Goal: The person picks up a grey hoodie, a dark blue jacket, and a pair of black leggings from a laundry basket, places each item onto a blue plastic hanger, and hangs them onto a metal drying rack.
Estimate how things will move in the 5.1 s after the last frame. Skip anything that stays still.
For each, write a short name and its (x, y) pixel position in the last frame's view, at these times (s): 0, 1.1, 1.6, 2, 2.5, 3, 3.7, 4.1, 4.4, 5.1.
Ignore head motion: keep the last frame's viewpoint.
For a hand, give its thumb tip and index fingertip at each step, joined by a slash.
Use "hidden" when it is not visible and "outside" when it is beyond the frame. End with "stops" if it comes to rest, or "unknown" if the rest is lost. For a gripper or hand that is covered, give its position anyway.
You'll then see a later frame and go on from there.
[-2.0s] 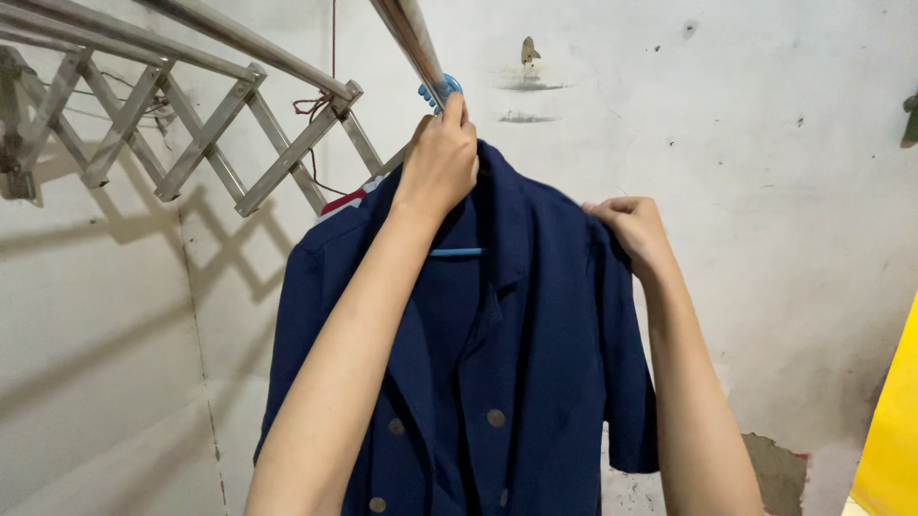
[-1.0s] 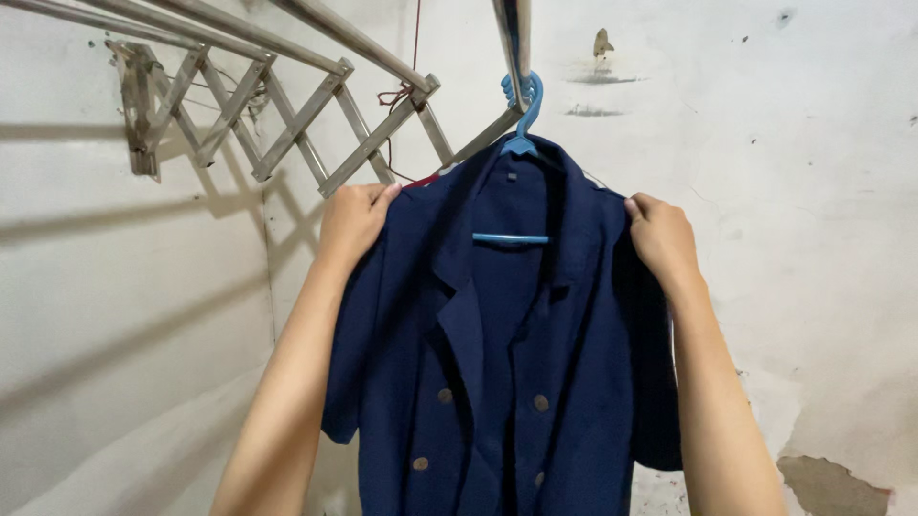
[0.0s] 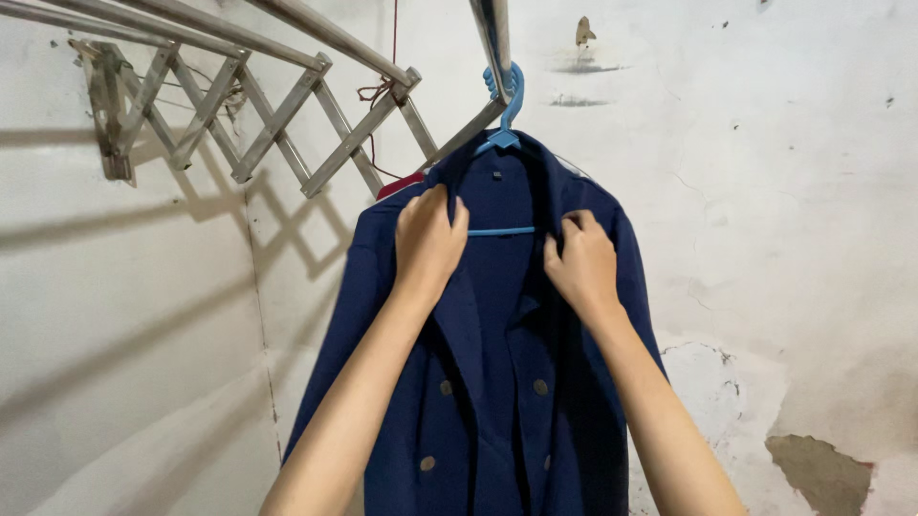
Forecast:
dark blue jacket: (491, 344) (493, 336) (491, 340) (481, 343) (475, 332) (477, 334) (473, 362) outside stops
left hand: (460, 199)/(448, 207) (502, 280)/(474, 283) (475, 273)/(446, 283) (443, 219)/(386, 198) (396, 179)/(394, 160) (452, 280)/(416, 247) (470, 328)/(453, 307) (464, 370)/(447, 340) (405, 354)/(384, 321) unknown
right hand: (549, 235)/(560, 228) (531, 260)/(537, 267) (551, 185)/(557, 216) (563, 195)/(567, 179) (548, 193)/(550, 177) (555, 204)/(560, 183) (504, 334)/(516, 325) (473, 368)/(482, 350) (416, 343)/(422, 324) outside

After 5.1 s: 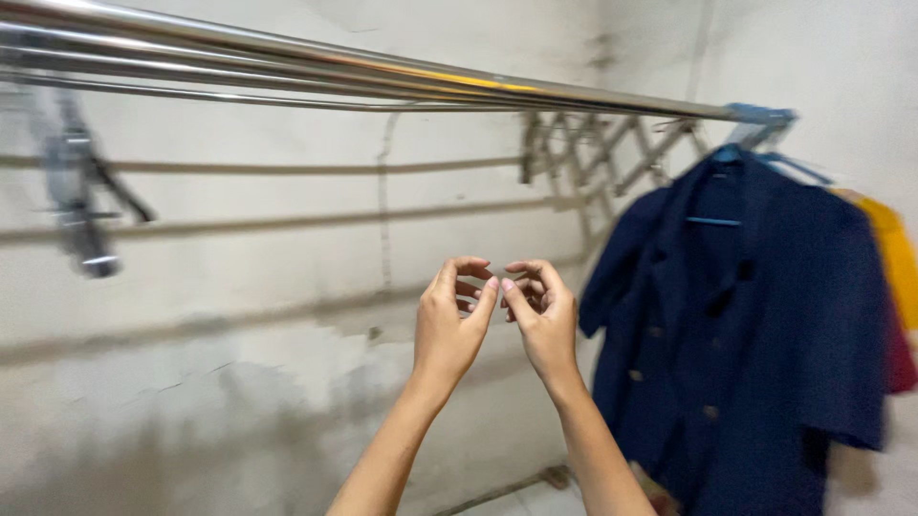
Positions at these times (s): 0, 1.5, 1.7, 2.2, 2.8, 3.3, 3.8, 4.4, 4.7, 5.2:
blue plastic hanger: hidden (74, 145) (101, 140) (157, 138) (135, 252) (258, 400) (483, 443) outside outside outside
left hand: (495, 281)/(485, 266) (78, 295)/outside (90, 284)/outside (84, 276)/(12, 197) (125, 338)/(81, 271) (249, 352)/(252, 328) (485, 388)/(494, 370) outside outside outside
right hand: (507, 281)/(509, 271) (71, 172)/(110, 159) (93, 164)/(106, 163) (157, 161)/(161, 146) (203, 327)/(200, 299) (409, 406)/(409, 393) (531, 441)/(544, 409) outside outside outside

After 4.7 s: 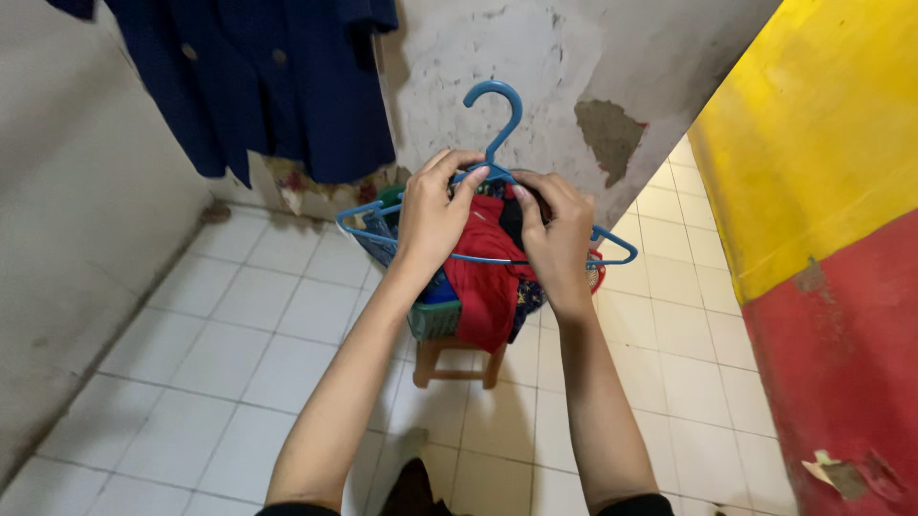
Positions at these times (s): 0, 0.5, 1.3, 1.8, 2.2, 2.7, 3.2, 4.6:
blue plastic hanger: (486, 209) (500, 215) (508, 191) (544, 207) (564, 229) (570, 229) (545, 174) (583, 126)
black leggings: (516, 218) (516, 218) (516, 218) (516, 218) (516, 218) (543, 217) (548, 190) (515, 206)
left hand: (483, 171)/(479, 157) (497, 204)/(494, 198) (509, 186)/(507, 178) (521, 233)/(522, 227) (539, 289)/(523, 269) (531, 253)/(519, 253) (530, 181)/(518, 178) (402, 198)/(401, 206)
right hand: (520, 189)/(517, 176) (520, 212)/(519, 201) (514, 185)/(513, 190) (555, 206)/(551, 206) (586, 229)/(582, 229) (589, 228)/(585, 229) (546, 185)/(542, 173) (575, 147)/(573, 131)

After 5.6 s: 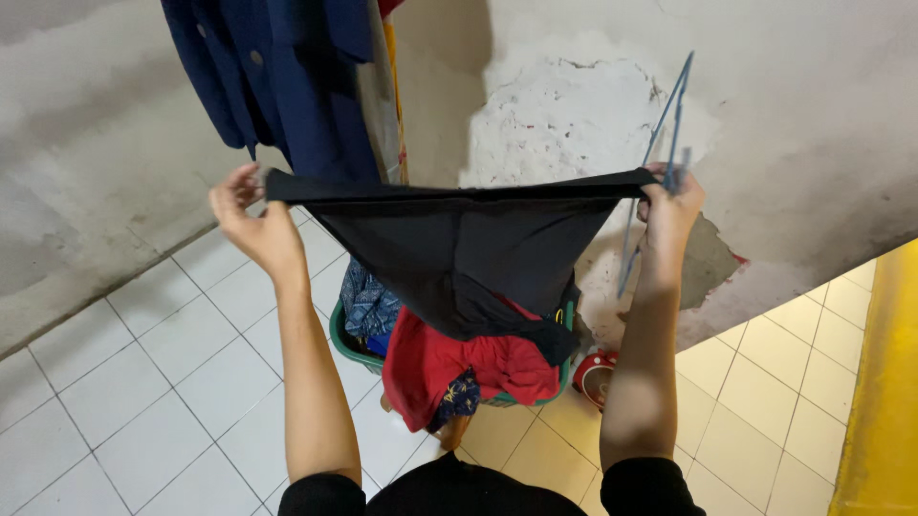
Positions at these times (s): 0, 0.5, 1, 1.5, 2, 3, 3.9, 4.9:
blue plastic hanger: (661, 172) (565, 230) (613, 262) (568, 268) (516, 259) (504, 264) (492, 282) (478, 275)
black leggings: (462, 251) (459, 284) (468, 285) (467, 306) (498, 312) (488, 308) (492, 303) (470, 352)
left hand: (272, 180)/(254, 166) (337, 224)/(353, 211) (346, 290)/(339, 250) (365, 260)/(363, 257) (504, 320)/(498, 276) (476, 280)/(484, 271) (460, 230)/(476, 226) (468, 244)/(478, 230)
right hand: (643, 180)/(651, 167) (573, 240)/(568, 229) (611, 258)/(614, 247) (579, 272)/(572, 261) (531, 280)/(520, 256) (536, 260)/(529, 265) (515, 287)/(502, 281) (512, 273)/(505, 275)

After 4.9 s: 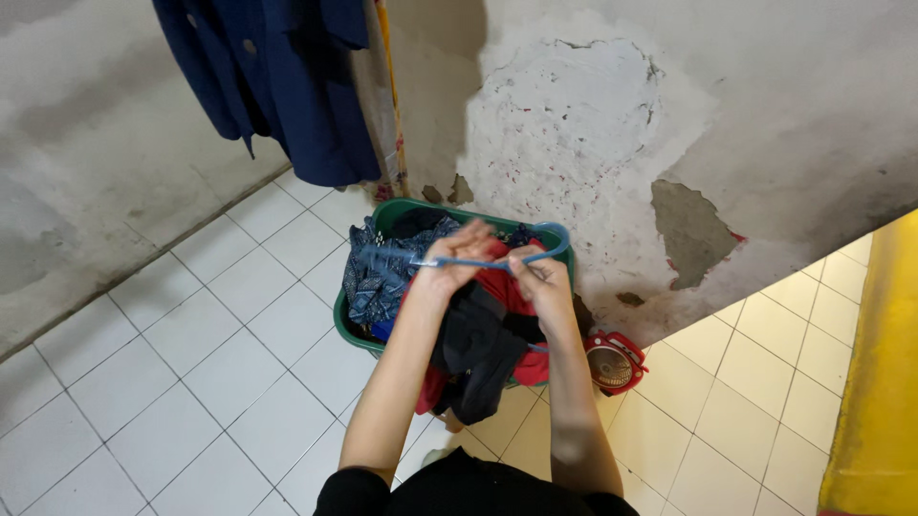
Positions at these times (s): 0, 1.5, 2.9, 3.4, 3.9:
blue plastic hanger: (480, 264) (531, 240) (535, 248) (541, 227) (550, 185)
black leggings: (476, 344) (498, 316) (501, 305) (505, 301) (509, 278)
left hand: (469, 232)/(478, 217) (475, 264)/(475, 238) (437, 199)/(434, 194) (435, 203)/(418, 199) (533, 292)/(515, 271)
right hand: (515, 261)/(508, 263) (560, 219)/(557, 222) (557, 231)/(547, 239) (554, 199)/(539, 214) (556, 149)/(538, 145)

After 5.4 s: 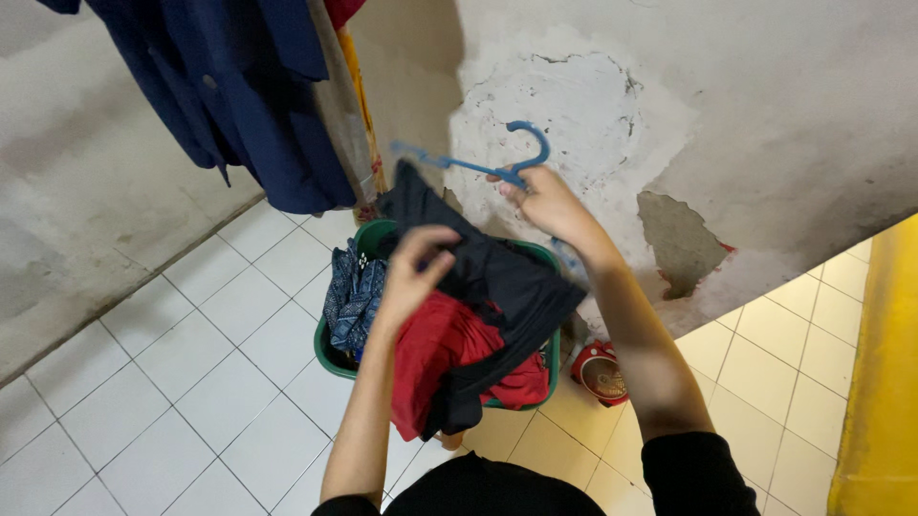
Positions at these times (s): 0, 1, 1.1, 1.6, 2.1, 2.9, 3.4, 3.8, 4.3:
blue plastic hanger: (495, 201) (472, 142) (473, 134) (485, 111) (472, 111) (483, 109) (453, 138) (347, 134) (172, 132)
black leggings: (495, 294) (485, 256) (485, 255) (495, 255) (495, 257) (510, 255) (478, 279) (415, 286) (303, 296)
left hand: (451, 258)/(452, 237) (402, 179)/(385, 181) (403, 172)/(387, 172) (406, 158)/(388, 159) (398, 157)/(379, 156) (391, 154)/(379, 159) (360, 176)/(341, 168) (228, 206)/(204, 196) (4, 233)/outside
right hand: (499, 188)/(490, 183) (495, 217)/(511, 209) (490, 210)/(497, 211) (493, 195)/(502, 194) (455, 270)/(469, 272) (642, 143)/(634, 156) (549, 144)/(550, 136) (471, 110)/(477, 113) (326, 100)/(338, 102)

